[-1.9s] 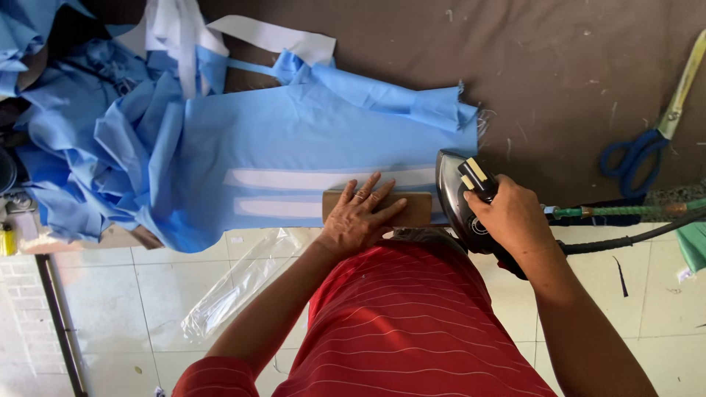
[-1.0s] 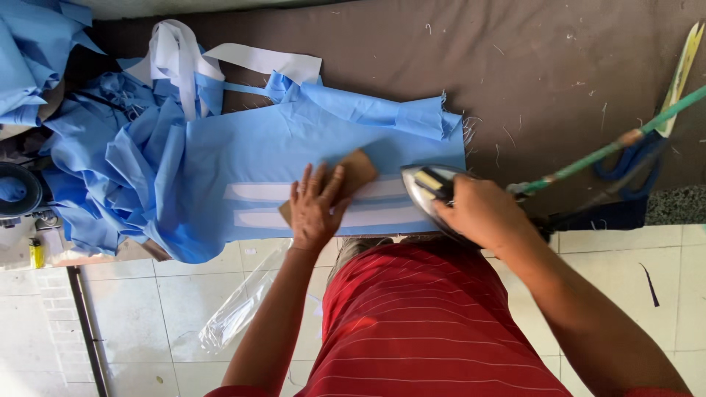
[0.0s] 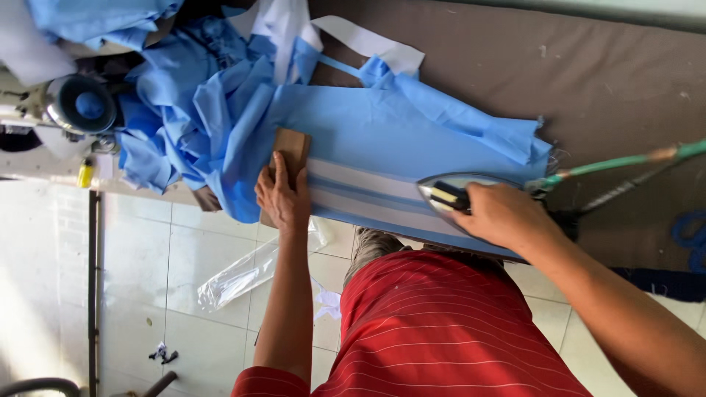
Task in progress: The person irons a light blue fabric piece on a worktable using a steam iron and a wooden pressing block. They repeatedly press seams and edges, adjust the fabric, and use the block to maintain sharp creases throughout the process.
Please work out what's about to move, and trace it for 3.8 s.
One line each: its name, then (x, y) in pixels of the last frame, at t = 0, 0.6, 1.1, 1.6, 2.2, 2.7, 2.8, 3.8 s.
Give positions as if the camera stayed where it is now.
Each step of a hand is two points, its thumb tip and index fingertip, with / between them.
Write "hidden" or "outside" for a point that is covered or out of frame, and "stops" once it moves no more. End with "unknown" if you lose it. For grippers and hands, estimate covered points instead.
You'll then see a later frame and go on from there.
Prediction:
steam iron with black handle: (488, 207) (339, 169) (327, 165) (325, 166) (323, 187) (356, 203) (379, 207) (545, 251)
wooden pressing block: (285, 176) (257, 180) (265, 193) (259, 193) (256, 181) (273, 191) (278, 195) (432, 225)
left hand: (304, 170)/(276, 154) (269, 181)/(239, 176) (282, 191)/(250, 186) (278, 187)/(244, 177) (273, 181)/(242, 168) (291, 203)/(268, 167) (292, 210)/(287, 172) (433, 250)/(458, 215)
right hand: (455, 210)/(475, 207) (306, 173)/(326, 170) (295, 162)/(314, 165) (291, 163)/(310, 168) (294, 194)/(308, 194) (327, 209)/(337, 204) (345, 222)/(359, 213) (535, 246)/(557, 251)

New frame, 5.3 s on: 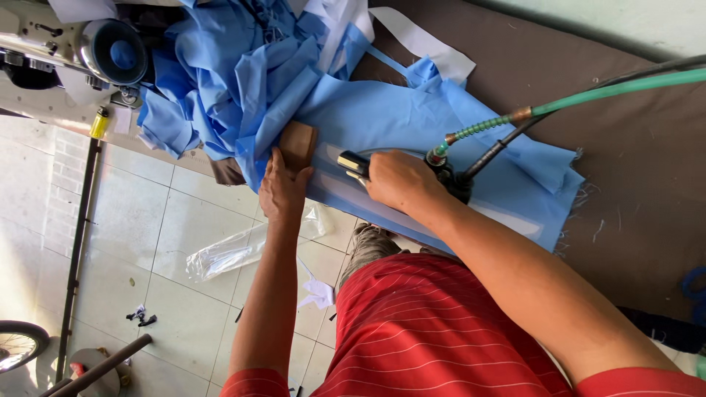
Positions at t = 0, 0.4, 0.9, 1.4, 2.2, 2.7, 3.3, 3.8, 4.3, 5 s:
steam iron with black handle: (402, 179) (370, 162) (364, 160) (435, 198) (558, 249) (616, 290) (609, 295) (487, 249) (495, 255) (619, 293)
wooden pressing block: (291, 160) (286, 158) (285, 159) (317, 166) (437, 200) (497, 223) (447, 241) (317, 164) (355, 197) (498, 235)
left hand: (310, 171)/(275, 149) (305, 168)/(270, 149) (304, 169)/(269, 149) (330, 187)/(325, 144) (437, 225)/(466, 192) (498, 251)/(529, 214) (449, 267)/(476, 233) (331, 179)/(311, 145) (367, 224)/(374, 185) (505, 260)/(524, 224)
right hand: (370, 174)/(387, 184) (335, 157)/(354, 165) (326, 159)/(345, 161) (403, 192)/(415, 193) (546, 235)/(557, 236) (603, 269)/(612, 277) (595, 277)/(606, 281) (441, 257)/(457, 251) (454, 273)/(465, 265) (610, 279)/(618, 286)

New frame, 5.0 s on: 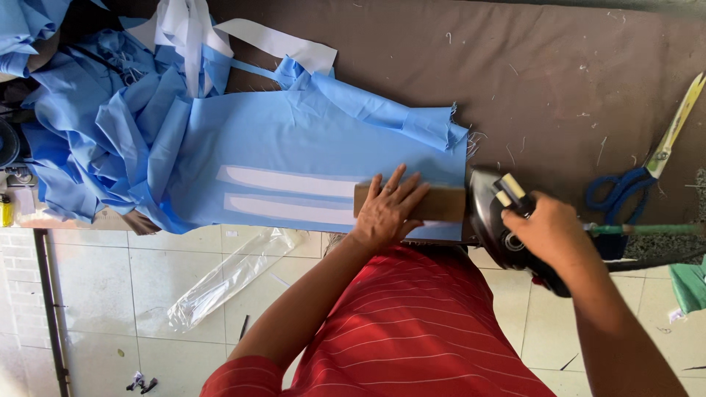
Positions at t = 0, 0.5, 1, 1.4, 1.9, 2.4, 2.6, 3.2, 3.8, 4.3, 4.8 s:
steam iron with black handle: (514, 225) (537, 69) (542, 74) stops
wooden pressing block: (409, 203) (436, 209) (233, 190) (279, 181) (392, 187) (259, 172) (225, 168) (352, 219) (355, 182) (243, 168) (269, 189)
left hand: (423, 224)/(428, 185) (444, 234)/(456, 192) (250, 185)/(216, 170) (301, 193)/(287, 158) (274, 219)/(268, 207) (309, 317)/(306, 318) (287, 308)/(289, 307) (281, 208)/(242, 185) (289, 212)/(245, 192) (268, 222)/(231, 202) (237, 204)/(208, 185)
right hand: (506, 214)/(519, 218) (542, 83)/(560, 86) (549, 86)/(560, 91) (481, 166)/(498, 145) (368, 207)/(352, 178) (239, 192)/(212, 170) (209, 193)/(178, 164) (331, 241)/(306, 218) (334, 208)/(311, 182) (226, 189)/(194, 164) (249, 204)/(230, 174)

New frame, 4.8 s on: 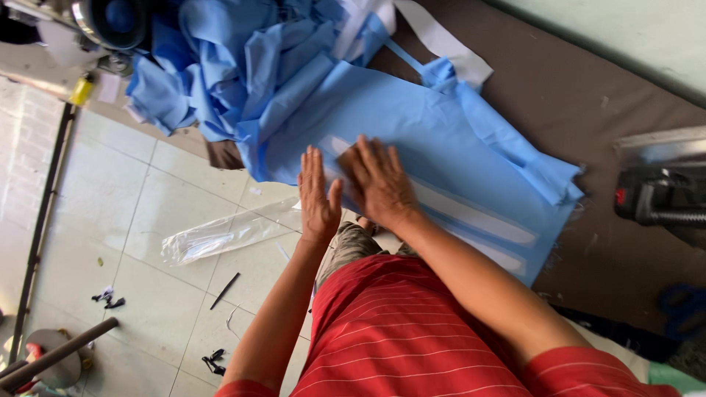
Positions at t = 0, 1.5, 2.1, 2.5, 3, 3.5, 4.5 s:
wooden pressing block: (370, 176) (549, 53) (560, 59) stops
light blue fabric piece with white strips: (419, 160) (419, 160) (421, 165) (425, 166) (409, 212) (435, 205) (470, 194)
left hand: (342, 181)/(318, 151) (299, 202)/(283, 196) (273, 168)/(268, 174) (266, 161)/(267, 166) (258, 208)/(262, 212) (345, 145)/(362, 113) (359, 167)/(365, 152)
right hand: (349, 184)/(347, 150) (542, 84)/(575, 44) (527, 261)/(537, 268) (541, 269)/(544, 272) (498, 310)/(500, 320) (565, 184)/(577, 186) (578, 260)/(593, 254)

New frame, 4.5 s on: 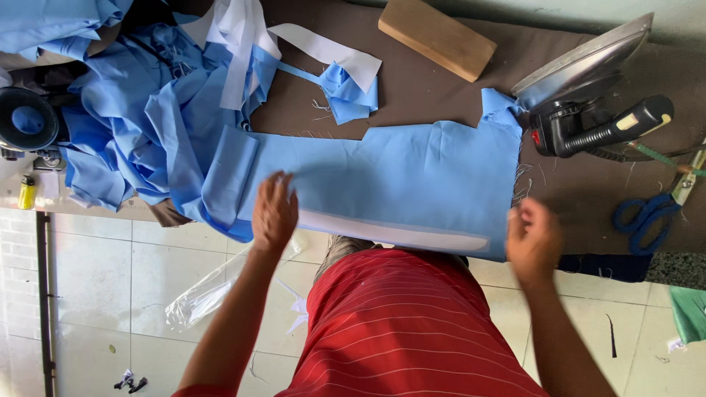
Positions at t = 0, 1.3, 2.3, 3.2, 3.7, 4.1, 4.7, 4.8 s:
steam iron with black handle: (587, 95) (482, 220) (373, 183) (320, 195) (275, 185) (306, 180) (297, 167) (306, 183)
left hand: (292, 188)/(291, 173) (402, 102)/(404, 82) (282, 184)/(275, 170) (248, 153)/(260, 139) (222, 128)/(228, 128) (252, 153)/(245, 136) (225, 174)/(222, 158) (245, 189)/(235, 171)
right hand: (514, 211)/(526, 201) (438, 229)/(460, 225) (318, 200)/(349, 186) (262, 217)/(305, 203) (207, 215)/(252, 193) (245, 186)/(288, 178) (234, 172)/(274, 160) (246, 199)/(287, 186)

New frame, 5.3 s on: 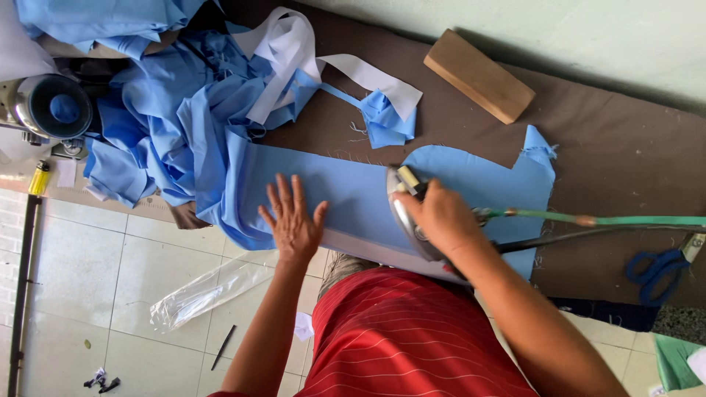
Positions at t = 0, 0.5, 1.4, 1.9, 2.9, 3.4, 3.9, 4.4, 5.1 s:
steam iron with black handle: (428, 216) (500, 206) (557, 200) (551, 257) (539, 241) (392, 216) (361, 213) (517, 264) (468, 202)
left hand: (326, 203)/(295, 177) (337, 214)/(301, 184) (451, 263)/(450, 239) (539, 160)/(562, 162) (304, 210)/(274, 186) (289, 213)/(268, 190) (286, 201)/(270, 182) (317, 209)/(273, 184) (331, 197)/(299, 167)
right hand: (395, 199)/(430, 201) (456, 200)/(488, 197) (546, 163)/(569, 181) (551, 220)/(561, 238) (506, 255)/(505, 238) (357, 230)/(360, 215) (328, 225)/(332, 214) (499, 273)/(494, 251) (432, 205)/(447, 193)

